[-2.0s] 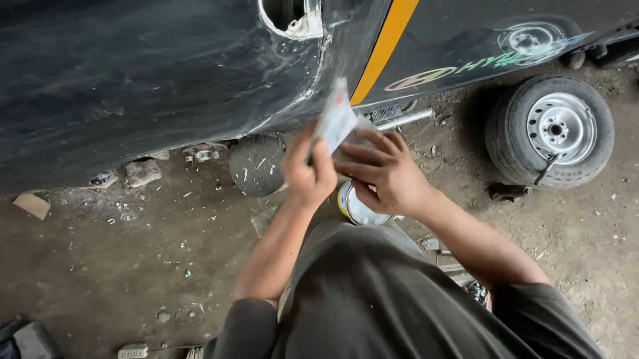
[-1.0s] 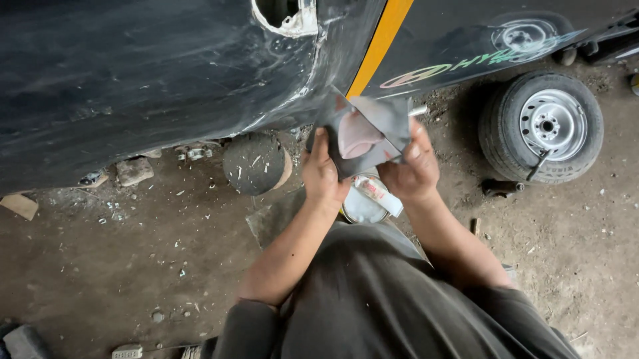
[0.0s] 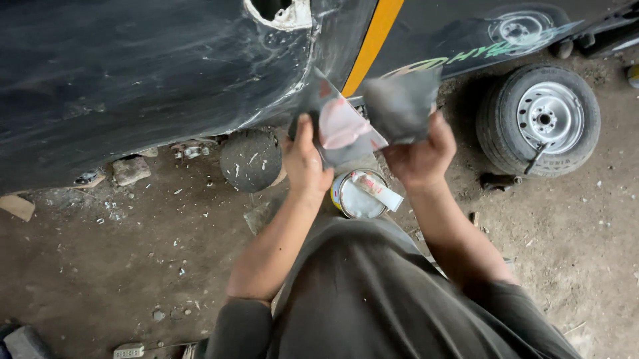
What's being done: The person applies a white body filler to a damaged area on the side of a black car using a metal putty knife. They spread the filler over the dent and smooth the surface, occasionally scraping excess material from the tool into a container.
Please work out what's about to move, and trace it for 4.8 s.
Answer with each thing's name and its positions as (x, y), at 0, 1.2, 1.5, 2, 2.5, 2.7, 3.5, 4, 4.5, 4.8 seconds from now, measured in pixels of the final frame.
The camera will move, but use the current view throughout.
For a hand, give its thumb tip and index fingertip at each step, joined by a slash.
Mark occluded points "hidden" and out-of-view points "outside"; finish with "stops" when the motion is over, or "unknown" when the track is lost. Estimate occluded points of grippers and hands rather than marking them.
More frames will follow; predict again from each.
metal putty knife with red mark: (334, 125) (341, 115) (310, 118) (335, 128) (327, 117) (330, 114) (334, 122) (342, 124) (315, 104) (331, 121)
metal putty knife with dark grip: (401, 106) (366, 127) (356, 141) (377, 145) (376, 132) (370, 125) (363, 126) (393, 110) (366, 130) (386, 137)
left hand: (302, 116)/(307, 108) (330, 130)/(331, 111) (309, 133)/(310, 121) (305, 118)/(315, 111) (312, 114)/(321, 122) (318, 116)/(325, 116) (319, 120)/(328, 113) (322, 130)/(327, 124) (309, 118)/(309, 107) (301, 109)/(312, 103)
right hand: (433, 119)/(399, 87) (360, 170)/(344, 148) (363, 177)/(348, 160) (380, 167)/(371, 136) (372, 168)/(364, 141) (369, 165)/(363, 142) (367, 169)/(360, 139) (385, 148)/(378, 116) (368, 175)/(355, 155) (390, 158)/(380, 136)

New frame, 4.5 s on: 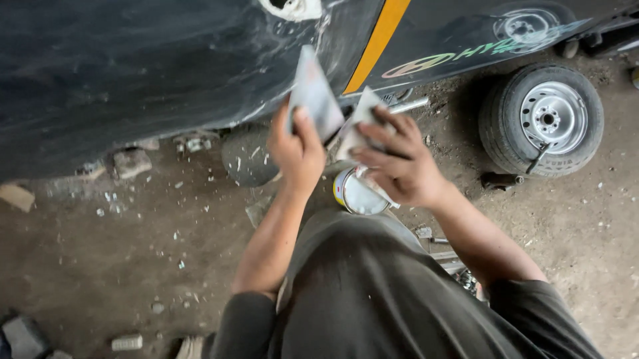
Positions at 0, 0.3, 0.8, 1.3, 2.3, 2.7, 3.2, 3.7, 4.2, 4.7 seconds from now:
metal putty knife with red mark: (313, 100) (330, 117) (328, 105) (336, 112) (346, 106) (354, 124) (330, 100) (338, 101) (349, 120) (343, 106)
metal putty knife with dark grip: (365, 126) (386, 133) (372, 118) (374, 119) (372, 116) (394, 139) (380, 113) (380, 114) (388, 135) (373, 114)
left hand: (308, 113)/(308, 102) (299, 105)/(310, 99) (316, 112)/(317, 106) (321, 115)/(328, 113) (335, 124)/(336, 105) (324, 106)/(333, 100) (317, 105)/(320, 101) (329, 110)/(331, 103) (316, 107)/(328, 102) (334, 122)/(334, 104)
right hand: (367, 171)/(354, 152) (389, 155)/(380, 132) (370, 162)/(362, 137) (371, 159)/(363, 135) (365, 164)/(349, 140) (391, 163)/(382, 139) (382, 156)/(377, 130) (380, 157)/(377, 126) (387, 160)/(380, 135) (365, 158)/(350, 137)

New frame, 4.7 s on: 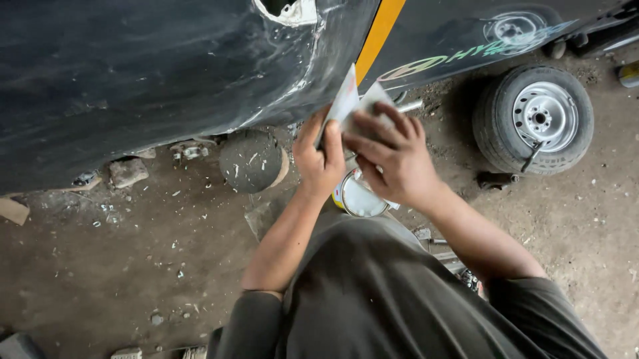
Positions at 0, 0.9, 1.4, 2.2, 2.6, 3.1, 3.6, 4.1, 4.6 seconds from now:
metal putty knife with red mark: (341, 105) (329, 97) (326, 118) (322, 107) (338, 96) (351, 122) (326, 119) (322, 125) (323, 99)
metal putty knife with dark grip: (371, 113) (372, 114) (377, 127) (380, 115) (368, 111) (398, 140) (395, 129) (407, 120) (396, 105)
left hand: (332, 121)/(332, 103) (317, 109)/(317, 105) (297, 106)/(303, 94) (292, 102)/(299, 94) (328, 115)/(327, 95) (319, 107)/(330, 97) (296, 117)/(302, 104) (293, 130)/(296, 109) (304, 119)/(312, 127)
right hand: (362, 157)/(348, 136) (373, 157)/(363, 133) (385, 150)/(375, 129) (385, 149)/(374, 124) (364, 158)/(346, 137) (398, 165)/(390, 141) (429, 126)/(394, 112) (444, 101)/(405, 99) (390, 145)/(387, 111)

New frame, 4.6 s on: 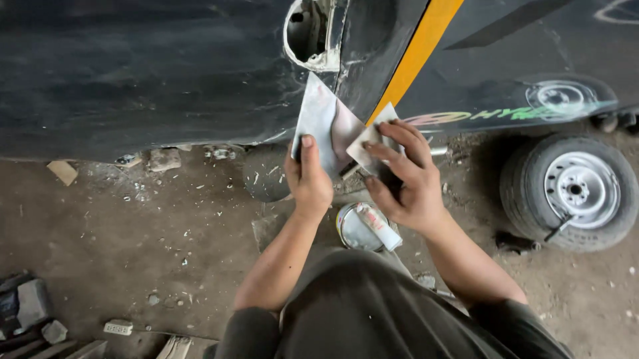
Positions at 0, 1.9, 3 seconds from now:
metal putty knife with red mark: (324, 125) (299, 140) (337, 78)
metal putty knife with dark grip: (377, 145) outside (374, 89)
left hand: (303, 140)/(312, 148) (270, 136)/(280, 125) (298, 77)/(312, 63)
right hand: (368, 180)/(367, 149) outside (391, 141)/(378, 107)

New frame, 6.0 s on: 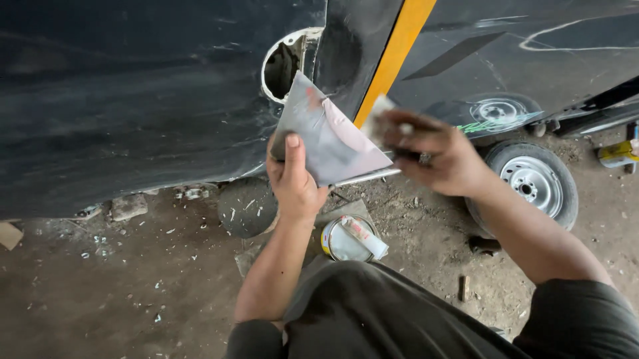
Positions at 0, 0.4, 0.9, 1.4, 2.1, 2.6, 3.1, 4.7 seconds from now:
metal putty knife with red mark: (321, 138) (316, 154) (298, 159) (309, 149) (350, 143) (294, 160) (311, 152) (308, 159)
metal putty knife with dark grip: (387, 125) (364, 143) (387, 12) (427, 17) (382, 115) (395, 37) (409, 32) (362, 151)
left hand: (298, 141)/(307, 129) (305, 170)/(297, 150) (277, 170)/(288, 160) (288, 154)/(300, 145) (337, 159)/(335, 137) (272, 172)/(275, 152) (291, 160)/(298, 145) (277, 158)/(280, 143)
right hand: (397, 169)/(388, 141) (377, 177)/(356, 166) (413, 19)/(397, 13) (443, 54)/(430, 40) (387, 167)/(379, 135) (423, 61)/(405, 47) (439, 53)/(422, 40) (378, 180)/(360, 158)

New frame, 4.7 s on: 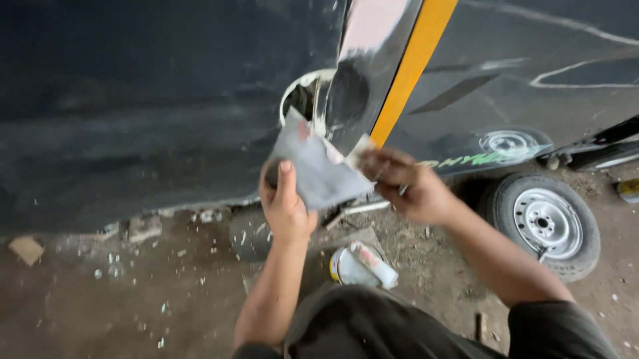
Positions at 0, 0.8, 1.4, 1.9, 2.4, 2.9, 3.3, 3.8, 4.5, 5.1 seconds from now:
metal putty knife with red mark: (315, 168) (304, 157) (304, 165) (297, 157) (315, 156) (328, 149) (307, 168) (307, 171) (299, 162) (293, 150)
metal putty knife with dark grip: (367, 162) hidden hidden (362, 68) (375, 139) (357, 160) (413, 49) (402, 42) (344, 159) (343, 179)
left hand: (284, 166)/(289, 152) (274, 154)/(284, 142) (276, 158)/(288, 145) (271, 154)/(278, 136) (301, 167)/(309, 163) (324, 166)/(319, 147) (297, 183)/(290, 164) (293, 182)/(291, 163) (283, 162)/(291, 151) (280, 180)/(266, 147)

